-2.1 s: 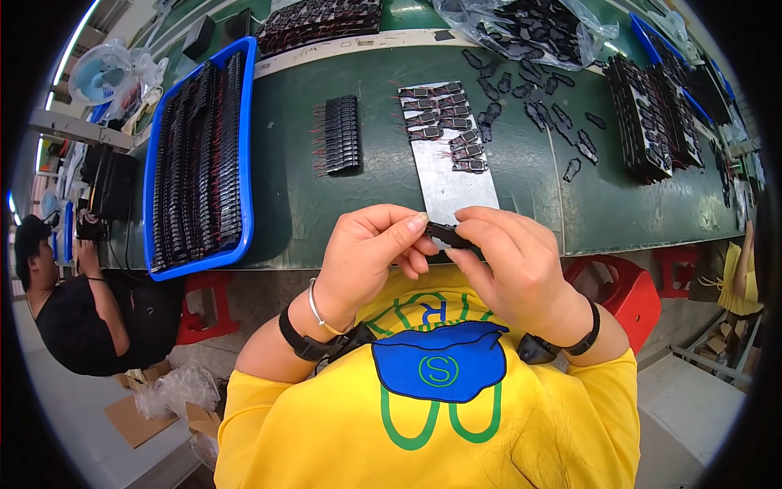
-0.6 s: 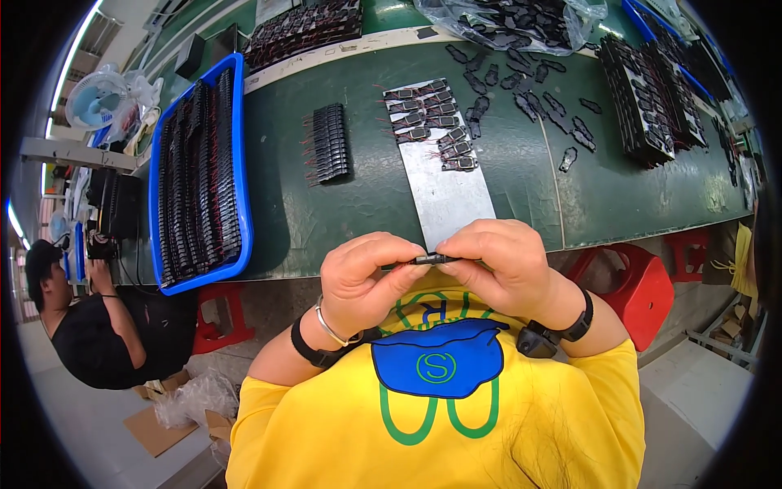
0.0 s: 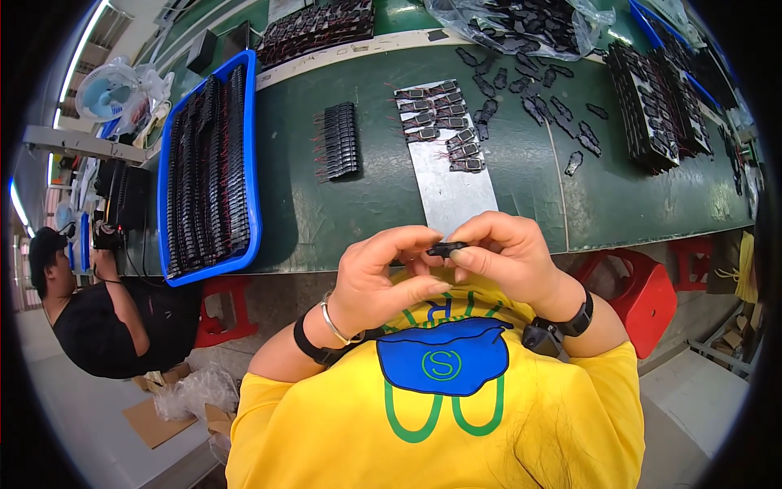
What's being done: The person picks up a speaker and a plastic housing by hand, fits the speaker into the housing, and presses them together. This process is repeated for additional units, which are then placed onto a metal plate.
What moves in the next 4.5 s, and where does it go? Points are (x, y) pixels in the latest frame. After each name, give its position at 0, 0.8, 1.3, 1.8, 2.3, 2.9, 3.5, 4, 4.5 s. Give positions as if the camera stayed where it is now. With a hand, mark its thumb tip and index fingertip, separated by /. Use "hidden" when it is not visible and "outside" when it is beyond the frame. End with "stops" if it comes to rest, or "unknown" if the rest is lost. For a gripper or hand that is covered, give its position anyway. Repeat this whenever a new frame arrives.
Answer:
black speaker unit with cover: (446, 249) (446, 258) (444, 258) (439, 257) (345, 180) stops
black speaker with red wires: (467, 165) (467, 165) (467, 165) (467, 165) (467, 165) (465, 181) (449, 238) (447, 231) (447, 230)
left hand: (436, 279)/(431, 243) (439, 269)/(436, 251) (426, 270)/(427, 255) (415, 260)/(419, 246) (337, 188)/(333, 182) (395, 227)/(394, 215) (432, 233)/(435, 225) (428, 241)/(429, 224) (430, 222)/(439, 218)
right hand: (456, 260)/(452, 250) (453, 265)/(453, 249) (452, 272)/(454, 256) (447, 264)/(450, 249) (483, 222)/(484, 208) (482, 192)/(482, 173) (456, 250)/(455, 227) (461, 251)/(458, 232) (466, 248)/(455, 234)

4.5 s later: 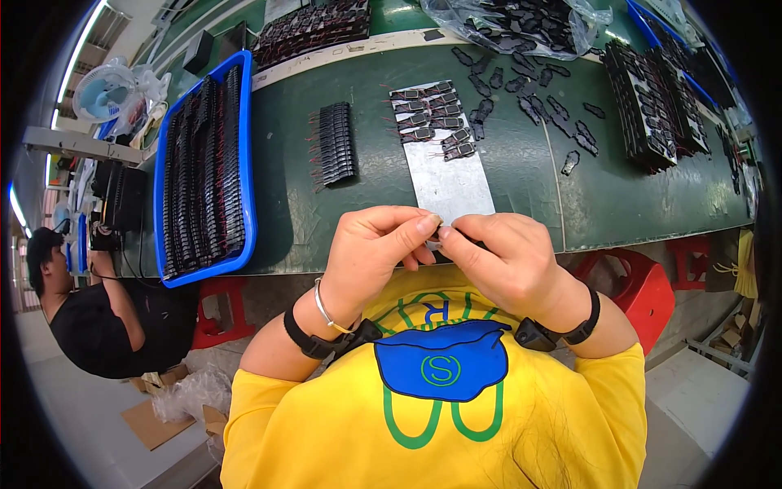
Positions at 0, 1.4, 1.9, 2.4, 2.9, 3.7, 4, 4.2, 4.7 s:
black speaker with red wires: (442, 231) (430, 251) (431, 247) (439, 240) (447, 232) (441, 234) (442, 235) (442, 234) (410, 235)
flat black plastic housing cover: (571, 163) (573, 168) (566, 167) (578, 174) (577, 181) (444, 233) (443, 234) (444, 233) (410, 235)
left hand: (426, 223)/(435, 219) (398, 232)/(404, 232) (397, 229)/(403, 229) unknown
right hand: (462, 248)/(450, 234) (586, 184)/(579, 165) (578, 174)/(573, 166) (582, 180)/(583, 166) (572, 197)/(576, 180) (461, 248)/(459, 225) (463, 249)/(460, 226) (463, 247)/(458, 225) (432, 250)/(438, 235)

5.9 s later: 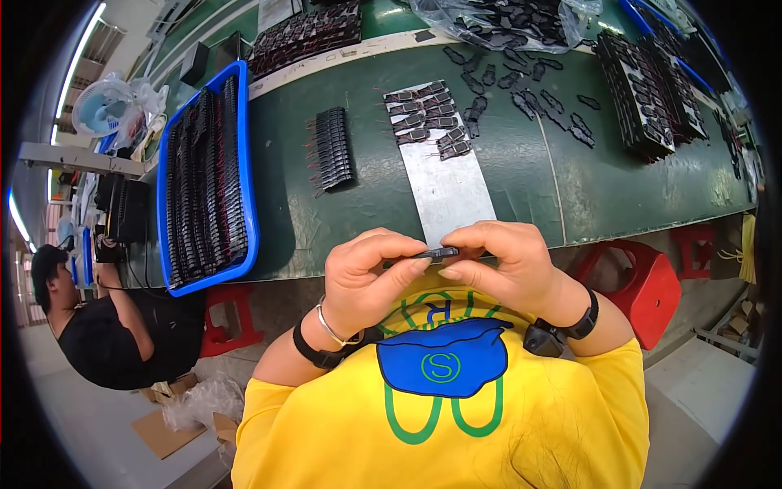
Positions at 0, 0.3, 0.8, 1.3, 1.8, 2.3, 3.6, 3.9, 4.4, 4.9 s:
black speaker with red wires: (440, 253) (437, 255) (420, 256) (382, 231) (340, 188) stops
flat black plastic housing cover: (440, 252) (437, 254) (420, 256) (382, 231) (340, 188) stops
black speaker with red wires: (455, 150) (455, 150) (455, 150) (455, 150) (455, 150) (455, 150) (449, 228) (450, 230) (441, 224) (441, 230)
left hand: (418, 267)/(419, 249) (423, 265)/(423, 246) (398, 264)/(396, 247) (364, 239)/(366, 226) (333, 202)/(327, 191) (330, 211)/(323, 195) (425, 230)/(427, 215) (430, 240)/(437, 225) (418, 227)/(426, 219) (424, 226)/(431, 223)
right hand: (447, 268)/(447, 245) (449, 264)/(455, 250) (441, 266)/(446, 248) (464, 247)/(465, 237) (492, 223)/(494, 216) (476, 157)/(473, 140) (455, 238)/(453, 214) (456, 239)/(451, 218) (463, 238)/(453, 223) (467, 247)/(454, 230)

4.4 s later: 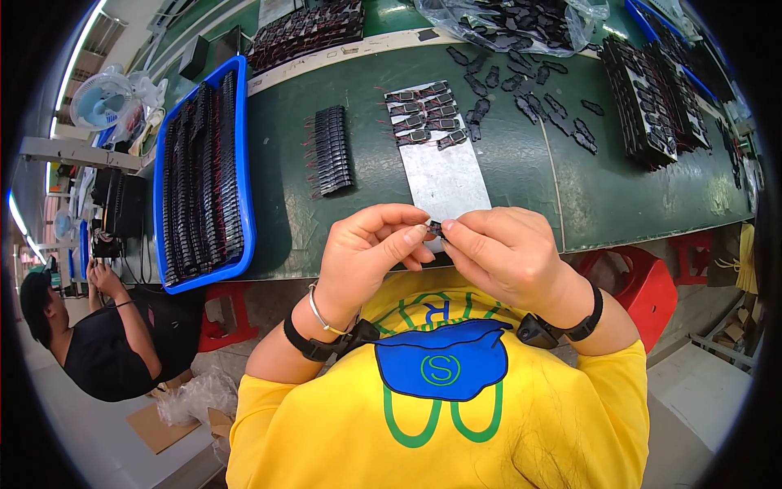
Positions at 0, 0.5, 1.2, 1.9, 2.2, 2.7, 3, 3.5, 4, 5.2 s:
black speaker with red wires: (439, 229) (439, 235) (419, 258) (419, 245) (423, 242) (442, 200) (449, 230) (456, 242) (454, 213) (453, 231)
flat black plastic housing cover: (560, 122) (560, 122) (563, 121) (556, 130) (546, 127) (517, 173) (471, 189) (456, 219) (455, 212) (453, 229)
left hand: (415, 231)/(424, 223) (422, 229)/(429, 226) (393, 239)/(399, 244) (387, 228)/(395, 231) (393, 223)/(399, 228) (409, 190)/(417, 196) (420, 207)/(432, 212) (435, 235)/(442, 235) (429, 202)/(440, 208) (432, 245)/(432, 231)
right hand: (461, 243)/(451, 228) (465, 251)/(452, 235) (569, 140)/(573, 121) (570, 135)/(558, 118) (561, 136)/(548, 122) (521, 179)/(519, 165) (499, 195)/(494, 182) (474, 232)/(467, 209) (474, 228)/(472, 201) (469, 248)/(469, 216)

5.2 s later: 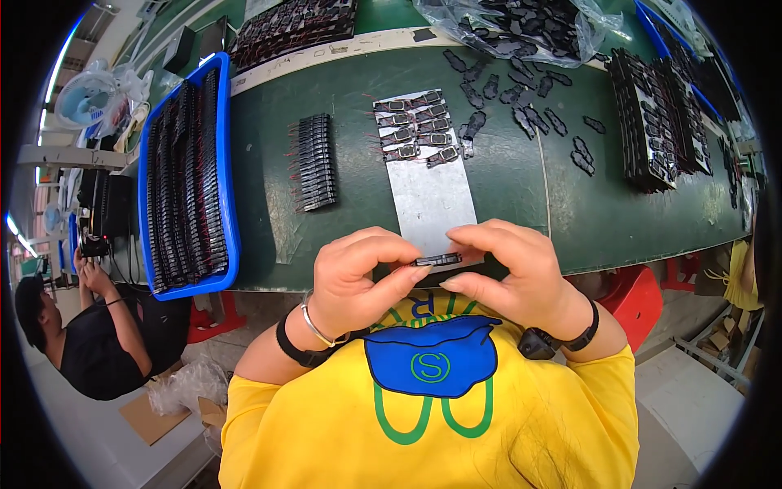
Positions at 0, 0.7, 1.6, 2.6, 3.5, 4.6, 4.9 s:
black speaker with red wires: (437, 260) (426, 262) (323, 210) stops
flat black plastic housing cover: (437, 259) (426, 262) (323, 210) stops
black speaker with red wires: (442, 156) (442, 156) (445, 156) (423, 239) (418, 231) (426, 263) (417, 266)
flat black plastic housing cover: (474, 123) (474, 123) (474, 123) (474, 123) (474, 123) (469, 133) (494, 162)
left hand: (416, 269)/(416, 256) (419, 272)/(418, 243) (312, 219)/(307, 209) (401, 232)/(406, 223) (397, 231)/(407, 220) (394, 247)/(402, 249) (382, 251)/(389, 252)
right hand: (453, 275)/(455, 246) (447, 271)/(445, 258) (464, 162)/(459, 144) (434, 251)/(428, 231) (443, 249)/(429, 235) (486, 129)/(472, 115) (505, 161)/(493, 143)

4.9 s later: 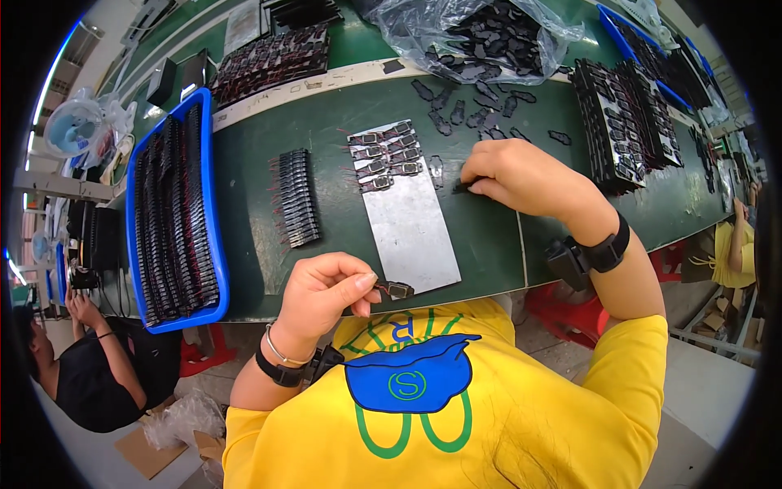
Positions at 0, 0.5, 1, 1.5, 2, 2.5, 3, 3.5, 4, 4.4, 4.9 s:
black speaker with red wires: (397, 290) (399, 282) (405, 266) (402, 270) (404, 271) (408, 274) (405, 283) (402, 292) (391, 297) (314, 249) (311, 250)
flat black plastic housing cover: (464, 186) (469, 188) (432, 266) (402, 269) (403, 271) (408, 274) (404, 283) (402, 292) (390, 297) (313, 249) (310, 250)
black speaker with red wires: (376, 185) (376, 185) (376, 185) (376, 185) (376, 185) (376, 185) (376, 185) (376, 185) (376, 185) (376, 185) (376, 205)
left hand: (364, 278)/(371, 278) (368, 269)/(373, 273) (374, 257)/(381, 260) (376, 256)/(386, 261) (376, 261)/(386, 266) (379, 267)/(386, 271) (388, 292)/(387, 280) (393, 297)/(392, 285) (380, 301)/(378, 289) (309, 263)/(303, 257) (334, 269)/(329, 252)
right hand: (475, 184)/(462, 168) (485, 196)/(477, 177) (450, 274)/(445, 250) (428, 278)/(418, 262) (428, 279)/(420, 263) (428, 282)/(422, 265) (420, 288)/(415, 268) (417, 298)/(415, 285) (406, 302)/(404, 289) (404, 209)/(398, 191) (400, 211)/(392, 195)

